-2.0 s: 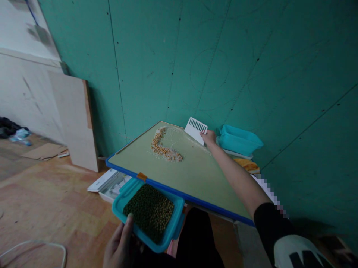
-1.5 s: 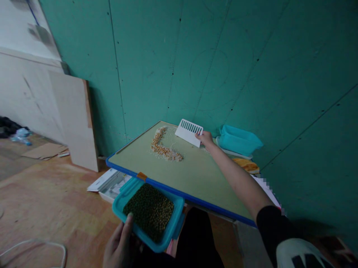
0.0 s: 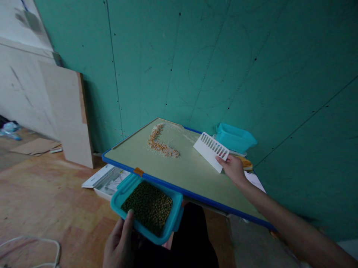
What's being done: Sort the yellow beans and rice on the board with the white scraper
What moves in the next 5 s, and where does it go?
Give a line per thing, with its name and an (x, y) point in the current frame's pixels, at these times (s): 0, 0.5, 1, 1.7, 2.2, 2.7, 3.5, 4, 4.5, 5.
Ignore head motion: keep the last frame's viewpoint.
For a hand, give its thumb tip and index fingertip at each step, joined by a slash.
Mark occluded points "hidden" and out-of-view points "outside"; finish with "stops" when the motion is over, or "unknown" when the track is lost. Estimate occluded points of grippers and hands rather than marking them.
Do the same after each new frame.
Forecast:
white slotted plastic scraper: (211, 152) (203, 176) (174, 162) (136, 150) (174, 139) (179, 141) (172, 145) (171, 146) (168, 150) (165, 152)
left hand: (138, 214)/(137, 220) (140, 206)/(137, 223) (138, 201)/(138, 218) (133, 206)/(134, 221) (136, 205)/(137, 217) (141, 205)/(140, 218) stops
right hand: (216, 158)/(216, 157) (214, 187)/(211, 190) (183, 174)/(181, 176) (150, 163)/(146, 160) (183, 145)/(184, 143) (186, 144)/(188, 145) (181, 149)/(182, 147) (180, 151)/(181, 148) (178, 153)/(178, 151) (175, 156)/(176, 154)

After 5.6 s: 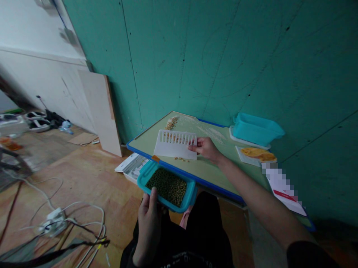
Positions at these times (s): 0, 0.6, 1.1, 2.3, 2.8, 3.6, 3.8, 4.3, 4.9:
white slotted plastic scraper: (176, 144) (183, 146) (206, 156) (199, 159) (191, 154) (176, 136) (175, 137) (175, 142) (175, 151)
teal container of green and yellow beans: (167, 186) (167, 187) (172, 188) (168, 189) (161, 183) (160, 184) stops
left hand: (158, 188)/(158, 192) (157, 189)/(158, 198) (163, 190)/(164, 194) (158, 187)/(160, 190) (149, 181)/(152, 187) (148, 183)/(148, 194) (148, 183)/(149, 193) (145, 181)/(145, 191) (145, 179)/(145, 191)
right hand: (186, 149)/(186, 145) (193, 151)/(194, 148) (217, 162)/(217, 160) (210, 166)/(209, 166) (201, 160)/(200, 159) (184, 140)/(184, 138) (183, 141)/(183, 139) (184, 146)/(184, 143) (185, 156)/(185, 155)

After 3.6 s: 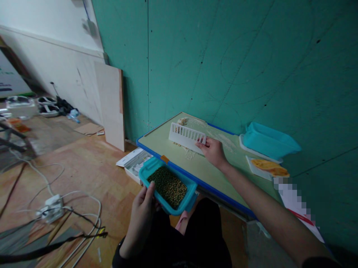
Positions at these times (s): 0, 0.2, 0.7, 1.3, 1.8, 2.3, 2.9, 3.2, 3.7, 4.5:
white slotted plastic scraper: (187, 138) (186, 139) (187, 144) (186, 154) (193, 158) (200, 143) (194, 145) (191, 147) (187, 150) (182, 169)
right hand: (196, 144)/(195, 141) (195, 144)/(194, 143) (196, 150)/(196, 147) (197, 161)/(196, 159) (206, 164)/(204, 162) (209, 148)/(208, 147) (203, 150)/(203, 148) (201, 152)/(200, 150) (198, 156)/(197, 153) (198, 178)/(188, 174)

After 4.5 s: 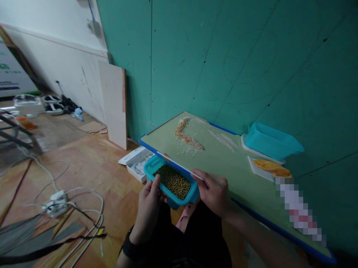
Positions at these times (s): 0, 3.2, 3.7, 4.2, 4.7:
white slotted plastic scraper: (183, 167) (267, 141) (284, 154) (207, 125) (198, 133)
left hand: (162, 177)/(161, 187) (164, 187)/(162, 194) unknown
right hand: (199, 176)/(190, 172) (271, 147)/(269, 147) (286, 164)/(287, 166) (215, 133)/(215, 134) (207, 137)/(207, 136)

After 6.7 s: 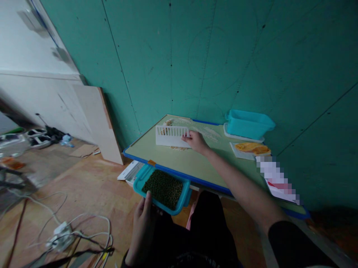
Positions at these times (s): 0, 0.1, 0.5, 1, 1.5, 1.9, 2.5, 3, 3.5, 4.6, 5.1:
white slotted plastic scraper: (173, 137) (172, 137) (172, 137) (169, 140) (164, 144) (163, 146) (162, 146) (164, 142) (160, 147) (159, 149) (171, 153)

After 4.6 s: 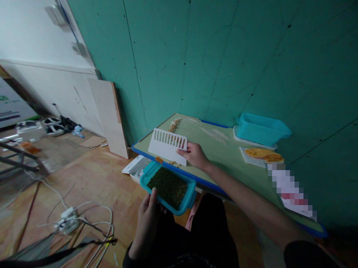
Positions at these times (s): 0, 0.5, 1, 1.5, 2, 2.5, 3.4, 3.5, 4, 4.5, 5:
white slotted plastic scraper: (168, 147) (179, 152) (190, 158) (203, 163) (200, 164) (203, 151) (210, 146) (209, 147) (215, 142) (208, 147) (199, 144)
left hand: (158, 189)/(159, 199) (157, 189)/(160, 200) (159, 187)/(161, 194) (164, 188)/(166, 195) (159, 187)/(161, 192) (158, 188)/(160, 194) (158, 191)/(159, 198) (158, 191)/(159, 197) stops
right hand: (177, 152)/(177, 150) (188, 158)/(188, 156) (200, 164)/(199, 163) (214, 172)/(211, 168) (210, 172)/(208, 172) (213, 160)/(213, 160) (220, 151)/(220, 151) (219, 151)/(219, 151) (224, 149)/(223, 148) (218, 151)/(218, 151) (207, 147)/(209, 147)

